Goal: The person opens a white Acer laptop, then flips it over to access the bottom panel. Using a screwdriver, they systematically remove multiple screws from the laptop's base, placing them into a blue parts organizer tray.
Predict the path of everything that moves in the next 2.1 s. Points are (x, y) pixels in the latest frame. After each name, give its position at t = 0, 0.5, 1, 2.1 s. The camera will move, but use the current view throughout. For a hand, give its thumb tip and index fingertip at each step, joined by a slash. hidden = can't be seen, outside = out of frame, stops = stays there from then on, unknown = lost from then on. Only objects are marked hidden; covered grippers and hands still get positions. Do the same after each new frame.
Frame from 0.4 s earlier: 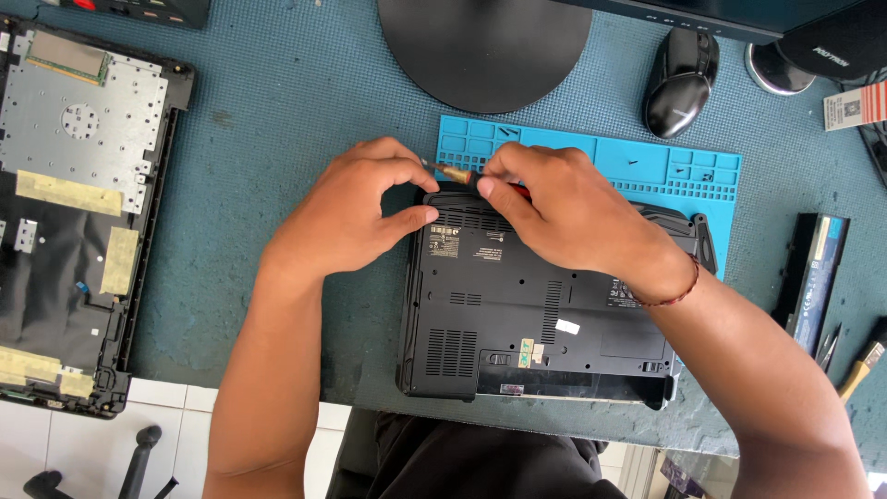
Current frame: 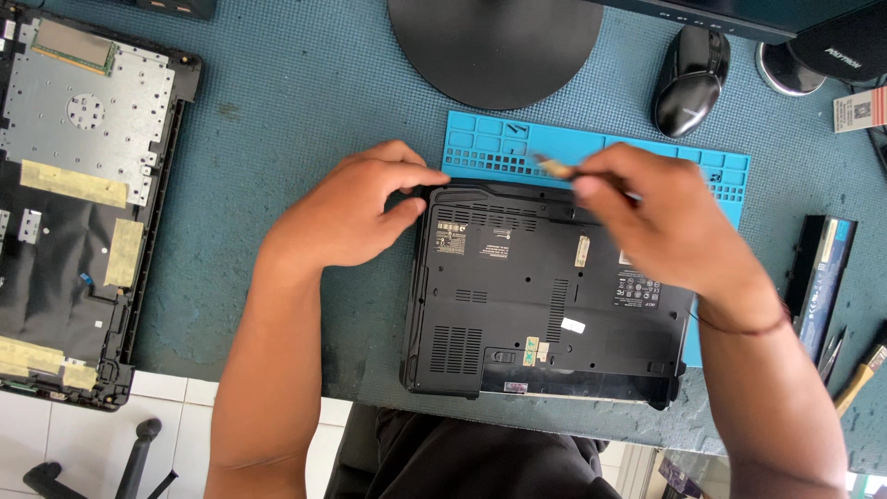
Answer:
screwdriver with black and red handle: (579, 175) (735, 254) (727, 281) (425, 286)
left hand: (417, 199)/(448, 179) (422, 204)/(449, 184) (434, 208)/(453, 186) (391, 300)/(436, 163)
right hand: (583, 184)/(582, 190) (690, 252)/(708, 249) (697, 281)/(709, 266) (405, 302)/(408, 261)

